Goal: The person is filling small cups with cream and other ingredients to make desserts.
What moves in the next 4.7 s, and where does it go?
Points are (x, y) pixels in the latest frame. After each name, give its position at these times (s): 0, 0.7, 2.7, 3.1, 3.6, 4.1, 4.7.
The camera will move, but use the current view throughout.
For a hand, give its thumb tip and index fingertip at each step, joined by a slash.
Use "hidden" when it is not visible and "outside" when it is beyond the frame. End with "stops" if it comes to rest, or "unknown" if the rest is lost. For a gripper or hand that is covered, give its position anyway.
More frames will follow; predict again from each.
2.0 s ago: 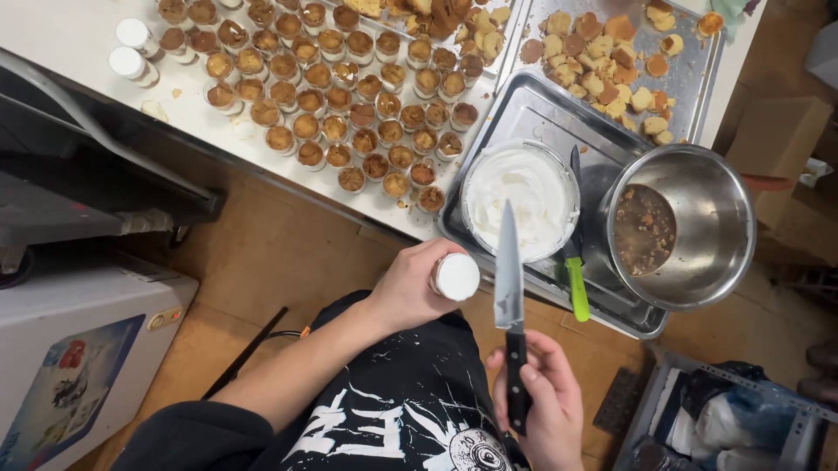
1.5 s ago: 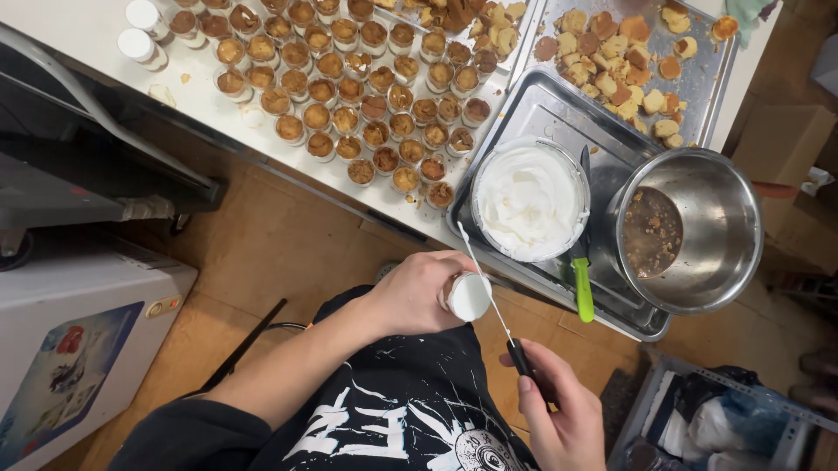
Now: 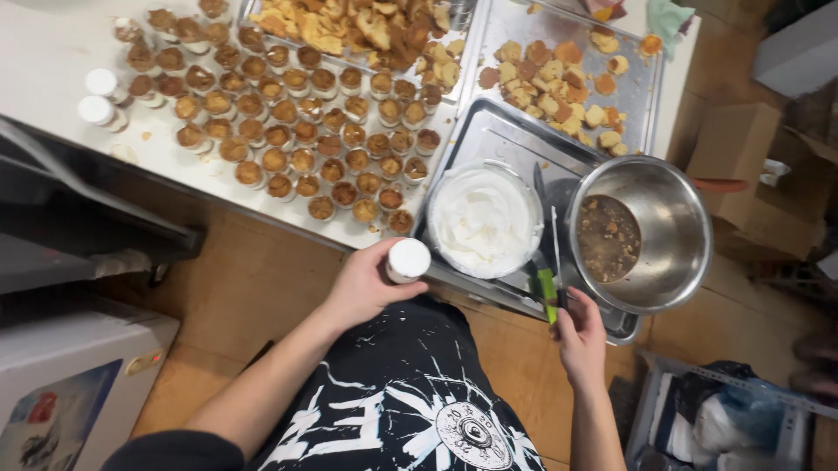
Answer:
black-handled knife: (559, 275) (520, 275) (542, 276) (507, 265) (492, 224) (485, 262) (486, 261)
small clear dessert cup: (406, 260) (422, 248) (93, 91) stops
small clear dessert cup: (194, 137) (194, 137) (174, 151) (207, 168) (340, 238) (368, 223) (442, 222)
left hand: (424, 289)/(418, 251) (426, 277)/(416, 235) (208, 162)/(178, 148) (243, 186)/(210, 162) (363, 257)/(338, 222) (391, 247)/(378, 203) (458, 251)/(437, 214)
right hand: (561, 312)/(569, 292) (534, 311)/(537, 292) (546, 297)/(552, 274) (522, 298)/(526, 281) (503, 236)/(503, 227) (507, 280)/(496, 273) (487, 300)/(498, 277)

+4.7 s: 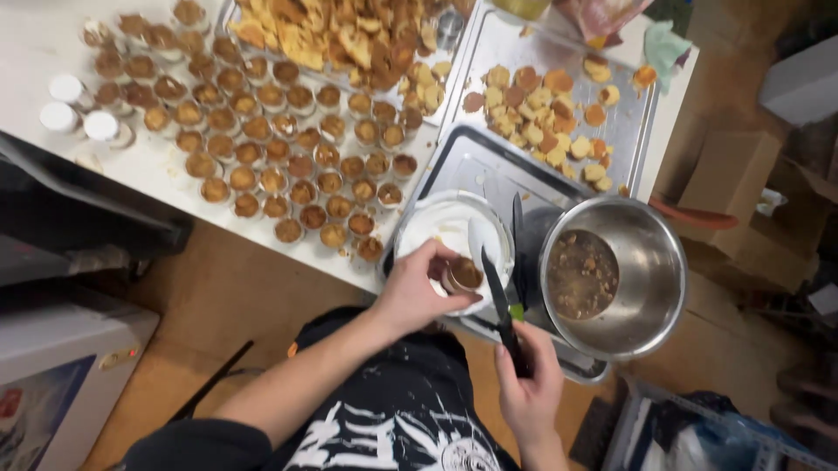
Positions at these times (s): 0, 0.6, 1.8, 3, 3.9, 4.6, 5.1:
black-handled knife: (501, 307) (517, 342) (514, 316) (511, 337) (518, 363) (526, 357) (542, 361)
small clear dessert cup: (461, 275) (458, 266) (439, 277) (457, 288) (435, 286) (443, 292) (456, 287)
left hand: (475, 300)/(454, 259) (472, 290)/(454, 251) (463, 295)/(464, 247) (438, 268)/(473, 276) (422, 251)/(448, 281) (430, 261)/(454, 288) (432, 277)/(461, 268)
right hand: (501, 348)/(514, 326) (529, 395)/(542, 369) (520, 370)/(529, 341) (525, 390)/(539, 362) (545, 414)/(551, 383) (561, 414)/(561, 380) (567, 417)/(571, 385)

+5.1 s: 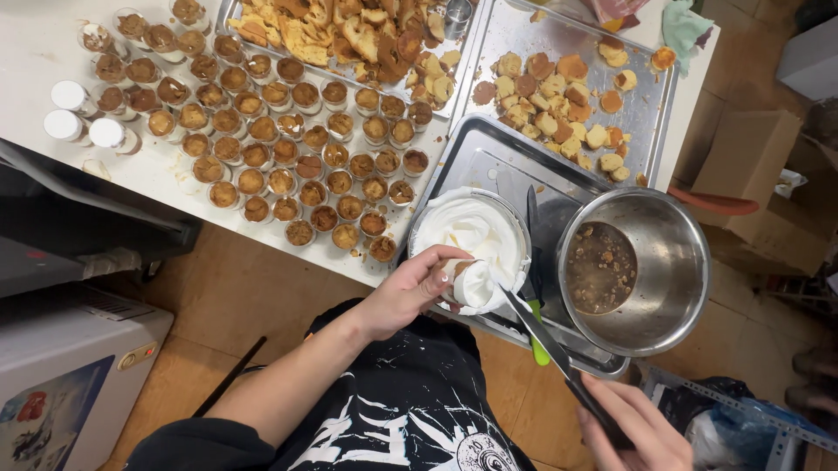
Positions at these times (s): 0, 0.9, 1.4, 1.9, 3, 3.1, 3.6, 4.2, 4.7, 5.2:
black-handled knife: (555, 352) (545, 364) (546, 367) (553, 368) (516, 300) (507, 290) (506, 312) (516, 333) (526, 343) (534, 317)
small clear dessert cup: (470, 284) (470, 281) (469, 284) (470, 297) (410, 242) (412, 243) (413, 251) (466, 265) (463, 268) (445, 256)
left hand: (444, 270)/(472, 260) (456, 307)/(461, 258) (465, 315)/(469, 257) (465, 323)/(477, 269) (421, 267)/(400, 208) (422, 269)/(401, 211) (421, 275)/(403, 219) (469, 294)/(454, 222) (466, 293)/(452, 222) (449, 283)/(431, 214)
right hand: (581, 408)/(585, 376) (572, 413)/(575, 381) (580, 424)/(579, 389) (582, 428)/(582, 389) (530, 333)/(536, 313) (515, 314)/(521, 297) (533, 339)/(518, 324) (525, 382)/(536, 356) (533, 391)/(547, 365) (543, 371)/(549, 344)

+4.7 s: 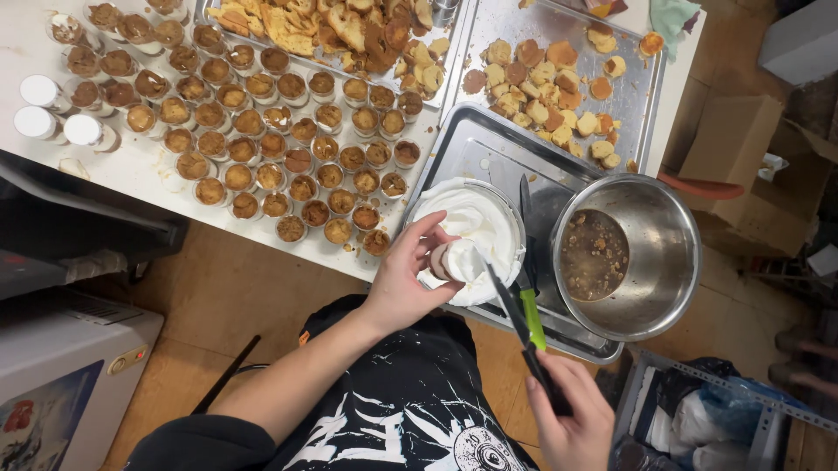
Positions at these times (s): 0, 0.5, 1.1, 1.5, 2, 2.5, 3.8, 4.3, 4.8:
black-handled knife: (521, 332) (529, 307) (463, 299) (508, 310) (508, 315) (514, 321) (525, 334) (527, 327) (516, 336)
small clear dessert cup: (457, 260) (438, 249) (400, 241) (414, 245) (463, 261) (456, 249) (466, 272) (458, 273) (455, 263)
left hand: (461, 285)/(445, 214) (443, 275)/(423, 207) (411, 263)/(381, 202) (423, 268)/(399, 206) (469, 289)/(449, 208) (459, 273)/(432, 202) (445, 278)/(465, 238) (437, 246)/(466, 252) (436, 239)/(462, 254)
right hand: (530, 379)/(543, 353) (539, 360)/(544, 333) (486, 313)/(472, 302) (529, 336)/(516, 317) (513, 360)/(526, 337) (517, 367)/(525, 333) (535, 383)/(549, 357) (537, 378)/(549, 350) (538, 389)/(531, 354)

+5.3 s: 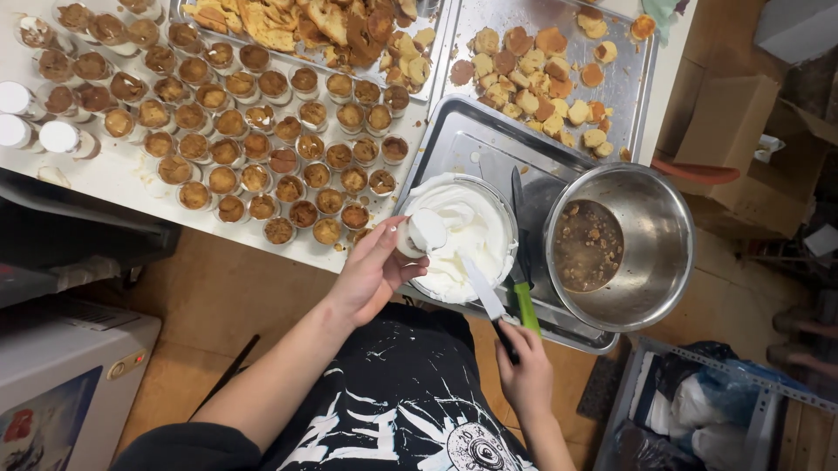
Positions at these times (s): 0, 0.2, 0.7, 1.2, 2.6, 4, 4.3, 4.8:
black-handled knife: (491, 304) (510, 344) (503, 304) (537, 309) (507, 311) (504, 301) (502, 315) (557, 324)
small clear dessert cup: (422, 233) (421, 233) (461, 255) (460, 257) (456, 274) (436, 238) (436, 243) (452, 252)
left hand: (390, 227)/(414, 220) (391, 228)/(415, 224) (452, 286)/(437, 233) (442, 282)/(440, 238) (426, 247)/(458, 254) (419, 256)/(421, 227) (426, 270)/(420, 227) (457, 281)/(443, 234)
right hand: (498, 342)/(503, 322) (517, 387)/(522, 367) (522, 355)/(520, 318) (550, 369)/(543, 324) (531, 366)/(517, 326) (506, 334)/(513, 310) (503, 353)/(509, 334) (552, 374)/(561, 346)

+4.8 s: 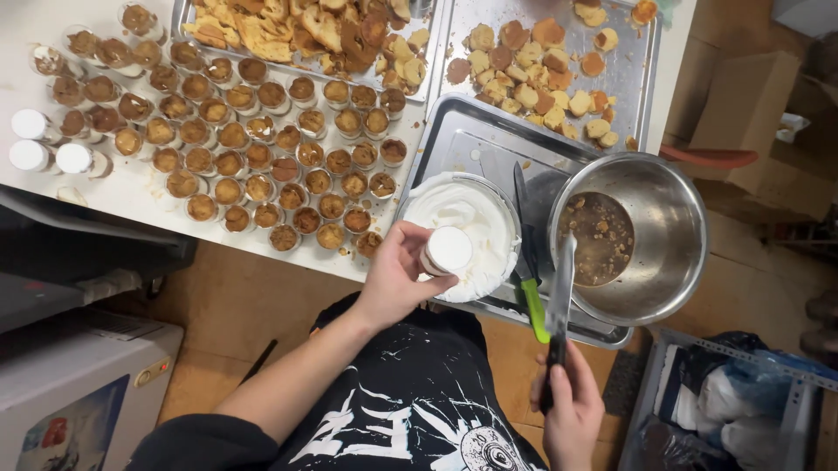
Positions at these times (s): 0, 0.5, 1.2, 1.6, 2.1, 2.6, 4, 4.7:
black-handled knife: (559, 321) (488, 299) (491, 306) (517, 312) (511, 307) (501, 296) (480, 299) (492, 308)
small clear dessert cup: (445, 251) (443, 256) (453, 268) (445, 272) (448, 268) (421, 246) (444, 272) (443, 288)
left hand: (452, 281)/(435, 234) (459, 268)/(433, 213) (457, 276)/(432, 203) (458, 284)/(435, 210) (461, 285)/(440, 216) (435, 272)/(403, 207) (447, 278)/(452, 239) (436, 312)/(449, 282)
right hand: (555, 372)/(564, 343) (508, 347)/(503, 311) (519, 350)/(499, 319) (542, 360)/(523, 326) (525, 365)/(527, 328) (503, 328)/(512, 308) (498, 347)/(495, 312) (509, 361)/(510, 326)

